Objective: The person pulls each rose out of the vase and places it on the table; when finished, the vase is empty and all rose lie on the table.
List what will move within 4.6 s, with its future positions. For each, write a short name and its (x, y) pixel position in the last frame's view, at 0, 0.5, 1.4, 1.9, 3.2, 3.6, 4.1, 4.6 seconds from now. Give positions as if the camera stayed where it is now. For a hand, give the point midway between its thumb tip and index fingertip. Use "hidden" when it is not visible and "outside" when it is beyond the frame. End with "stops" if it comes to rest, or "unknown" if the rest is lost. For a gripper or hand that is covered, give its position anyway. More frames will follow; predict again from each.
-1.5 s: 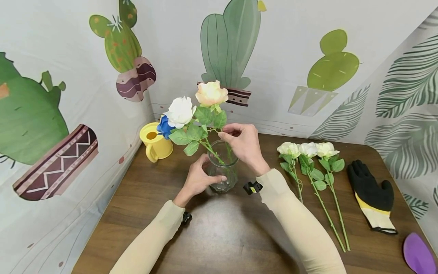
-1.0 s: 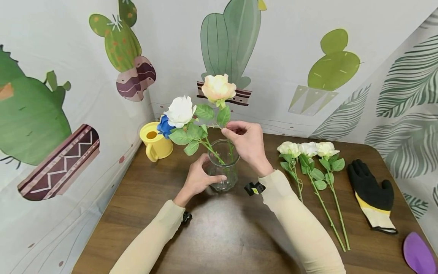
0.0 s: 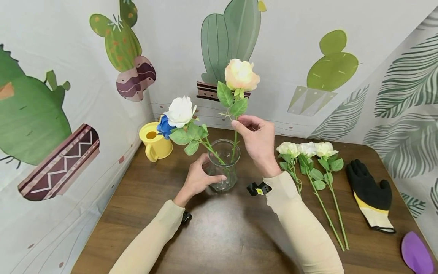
peach rose: (237, 107) (251, 100) (293, 86) (308, 91) (281, 154) (278, 160) (277, 164) (276, 165)
right hand: (235, 120) (246, 113) (280, 100) (297, 105) (280, 159) (278, 166) (277, 170) (276, 173)

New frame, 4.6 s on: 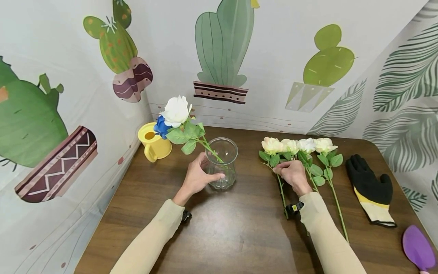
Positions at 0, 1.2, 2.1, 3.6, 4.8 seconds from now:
blue rose: (176, 135) (176, 135) (176, 135) (176, 135) (184, 126)
right hand: (276, 170) (276, 158) (246, 142) (205, 141) (210, 136)

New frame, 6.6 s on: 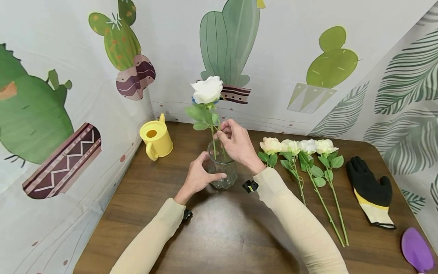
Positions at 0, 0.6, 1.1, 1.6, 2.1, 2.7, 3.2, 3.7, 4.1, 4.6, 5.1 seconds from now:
white rose: (211, 122) (213, 121) (214, 122) (221, 123) (224, 121) (230, 111) (244, 103) (264, 98) (291, 92) (308, 93) (285, 121)
right hand: (219, 131) (220, 130) (217, 131) (217, 132) (220, 133) (226, 123) (238, 113) (256, 104) (281, 95) (299, 97) (280, 127)

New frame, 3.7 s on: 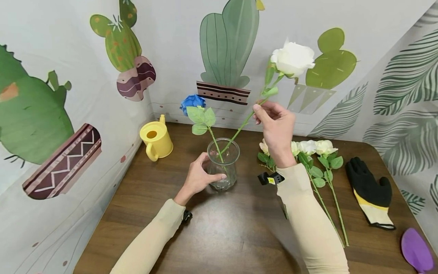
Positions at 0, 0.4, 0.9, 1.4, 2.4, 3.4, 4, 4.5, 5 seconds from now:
white rose: (264, 99) (291, 93) (307, 94) (285, 122) (261, 160) (259, 167) (252, 167) stops
right hand: (256, 104) (280, 96) (298, 98) (280, 128) (260, 162) (258, 171) (259, 160) (251, 140) (220, 138)

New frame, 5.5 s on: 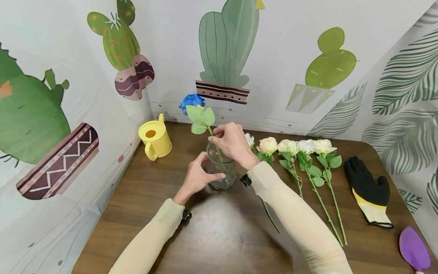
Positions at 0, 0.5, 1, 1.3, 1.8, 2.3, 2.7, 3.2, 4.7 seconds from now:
blue rose: (207, 123) (206, 124) (212, 120) (218, 114) (231, 102) (256, 88) (275, 87) (272, 123) (264, 160)
right hand: (211, 136) (211, 137) (216, 131) (221, 128) (233, 120) (252, 105) (271, 103) (269, 135) (263, 170)

